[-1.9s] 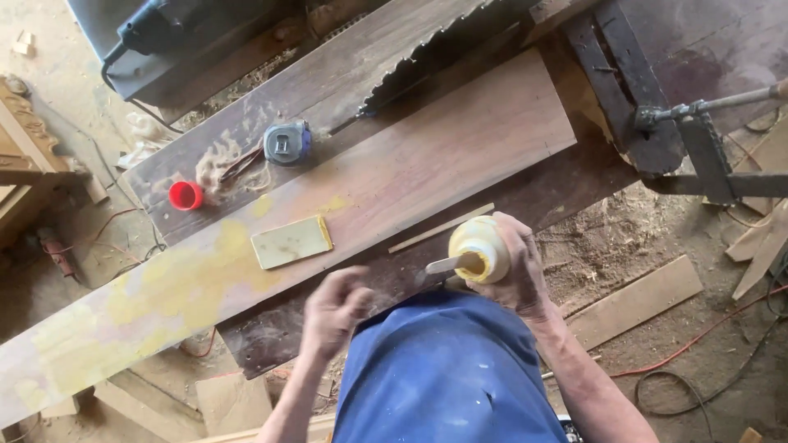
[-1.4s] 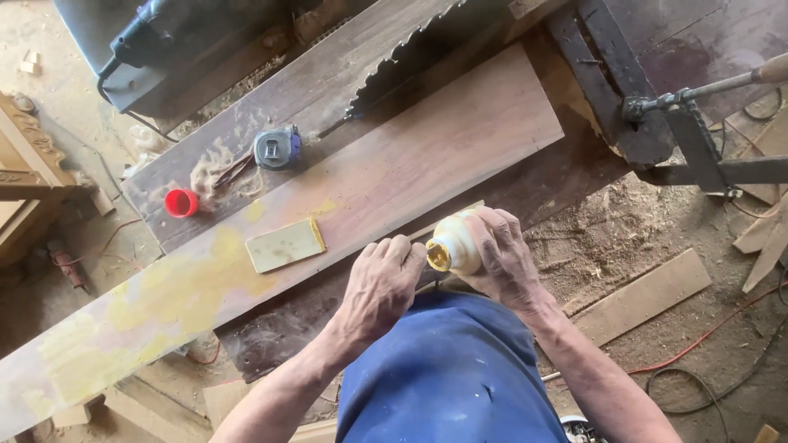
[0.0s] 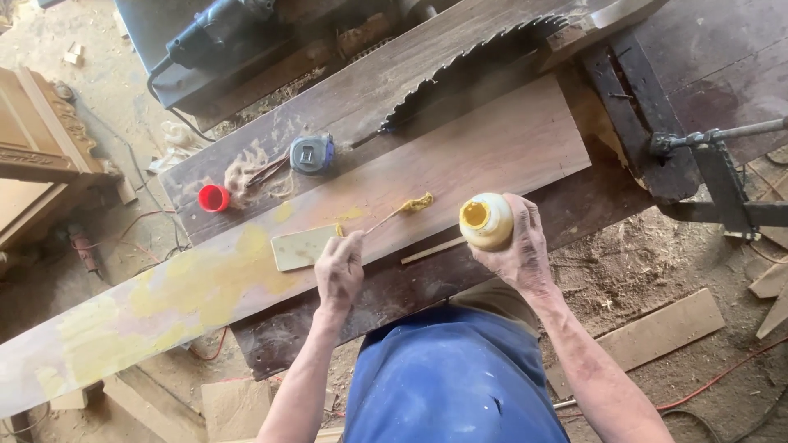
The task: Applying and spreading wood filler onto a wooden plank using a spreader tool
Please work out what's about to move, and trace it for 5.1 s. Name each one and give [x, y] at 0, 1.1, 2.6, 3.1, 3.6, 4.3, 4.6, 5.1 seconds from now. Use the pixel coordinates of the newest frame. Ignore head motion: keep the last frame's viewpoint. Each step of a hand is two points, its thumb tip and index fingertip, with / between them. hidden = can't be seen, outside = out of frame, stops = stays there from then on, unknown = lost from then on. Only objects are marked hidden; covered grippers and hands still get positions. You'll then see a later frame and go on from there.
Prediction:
white plastic bottle of wood filler: [486, 221] [449, 231] [617, 188] stops
flat scooping stick: [388, 218] [422, 242] [653, 168] stops
cream rectangular spreader: [307, 247] [307, 247] [399, 228] [361, 247] [364, 250] [341, 217] [348, 205] [379, 221]
left hand: [356, 242]/[363, 238] [406, 256]/[408, 243] [396, 243]/[400, 227] [366, 267]/[361, 241] [362, 260]/[354, 238] [347, 230]/[338, 212] [360, 221]/[347, 199] [373, 232]/[364, 207]
right hand: [470, 243]/[503, 199] [449, 252]/[462, 206] [544, 167]/[563, 137] [542, 165]/[563, 142] stops

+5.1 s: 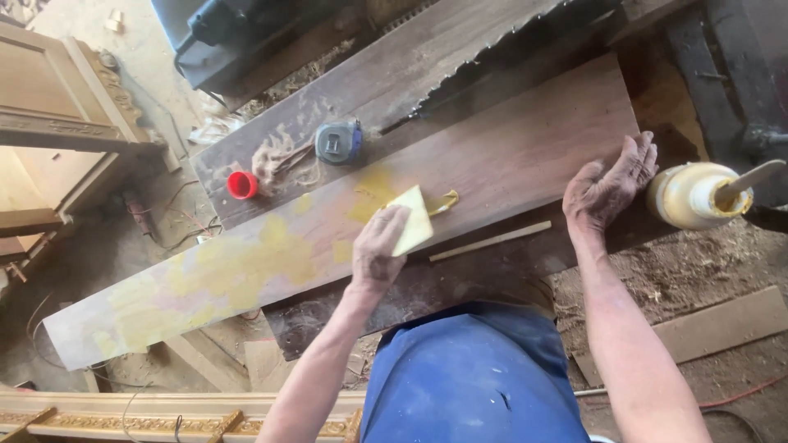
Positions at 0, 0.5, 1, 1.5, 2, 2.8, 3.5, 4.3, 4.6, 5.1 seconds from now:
cream rectangular spreader: [409, 220] [352, 208] [370, 254] [375, 203] [408, 212] [428, 265] [366, 257] [350, 250] [385, 244] [368, 235]
left hand: [402, 230]/[393, 205] [350, 226]/[351, 205] [371, 258]/[365, 247] [326, 213]/[321, 217] [399, 233]/[402, 203] [411, 265]/[424, 255] [377, 269]/[371, 261] [363, 253]/[348, 247] [383, 260]/[380, 243] [383, 239]/[383, 225]
right hand: [601, 159]/[626, 134] [601, 160]/[625, 135] [517, 224]/[510, 202] outside [559, 185]/[554, 167] [571, 171]/[566, 167] stops

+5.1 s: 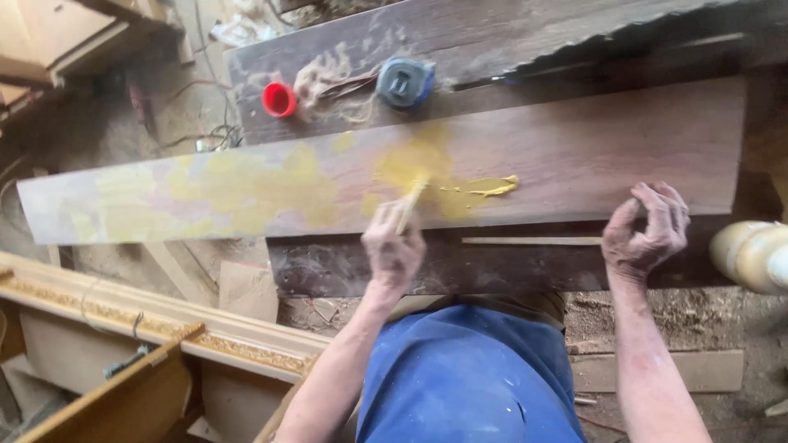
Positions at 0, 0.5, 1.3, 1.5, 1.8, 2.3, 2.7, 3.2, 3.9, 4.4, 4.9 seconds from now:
cream rectangular spreader: [411, 203] [389, 254] [323, 208] [363, 181] [353, 159] [432, 185] [467, 161] [470, 168] [448, 150] [509, 188] [519, 194]
left hand: [415, 210]/[421, 194] [380, 258]/[381, 244] [348, 218]/[343, 211] [379, 189]/[375, 184] [371, 168]/[372, 169] [407, 194]/[412, 170] [462, 175]/[467, 169] [451, 169]/[464, 157] [430, 179]/[448, 146] [489, 183]/[509, 173] [492, 212]/[516, 186]

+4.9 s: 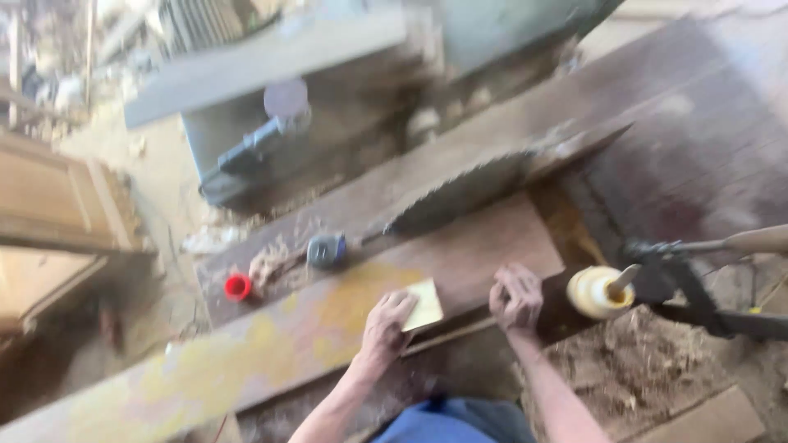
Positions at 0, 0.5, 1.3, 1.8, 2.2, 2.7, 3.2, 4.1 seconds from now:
cream rectangular spreader: [421, 305] [372, 289] [417, 311] [327, 338] [400, 297] [401, 314] [317, 323] [345, 324]
left hand: [408, 325]/[416, 300] [381, 317]/[379, 306] [409, 322]/[409, 302] [341, 349]/[332, 339] [408, 309]/[406, 301] [394, 336]/[402, 311] [335, 334]/[328, 327] [353, 338]/[354, 321]
right hand: [502, 282]/[496, 277] [452, 210]/[449, 207] [507, 281]/[503, 277] stops

